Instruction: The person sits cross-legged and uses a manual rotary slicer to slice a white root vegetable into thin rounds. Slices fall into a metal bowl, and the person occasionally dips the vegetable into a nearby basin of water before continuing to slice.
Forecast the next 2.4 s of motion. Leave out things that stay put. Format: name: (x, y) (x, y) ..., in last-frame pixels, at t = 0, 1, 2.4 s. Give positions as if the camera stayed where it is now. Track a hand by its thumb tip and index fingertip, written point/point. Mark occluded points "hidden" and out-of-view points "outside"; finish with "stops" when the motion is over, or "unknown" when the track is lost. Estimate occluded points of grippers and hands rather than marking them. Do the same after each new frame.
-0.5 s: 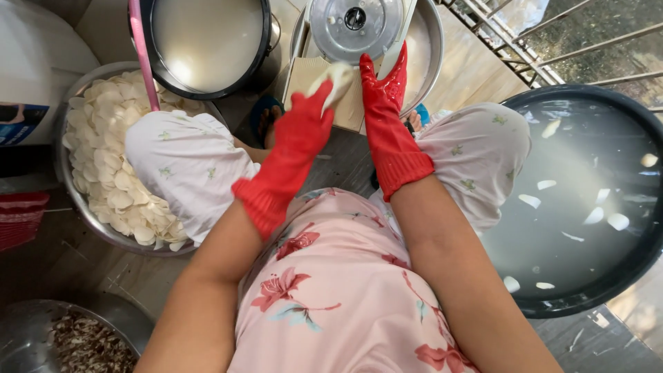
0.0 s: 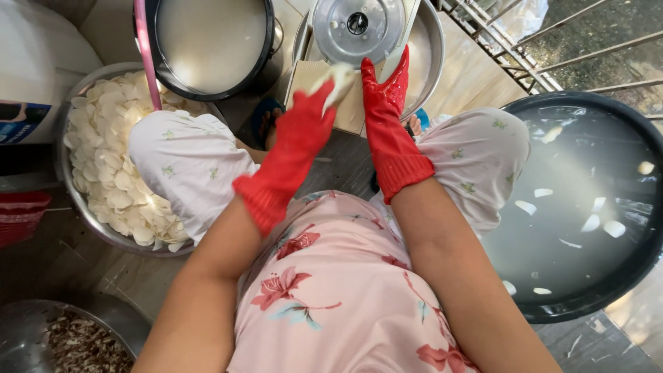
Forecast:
peeled white root vegetable: (336, 83) (342, 64) (353, 36)
left hand: (332, 103)/(331, 76) (337, 87)/(336, 59) (352, 61)/(343, 41)

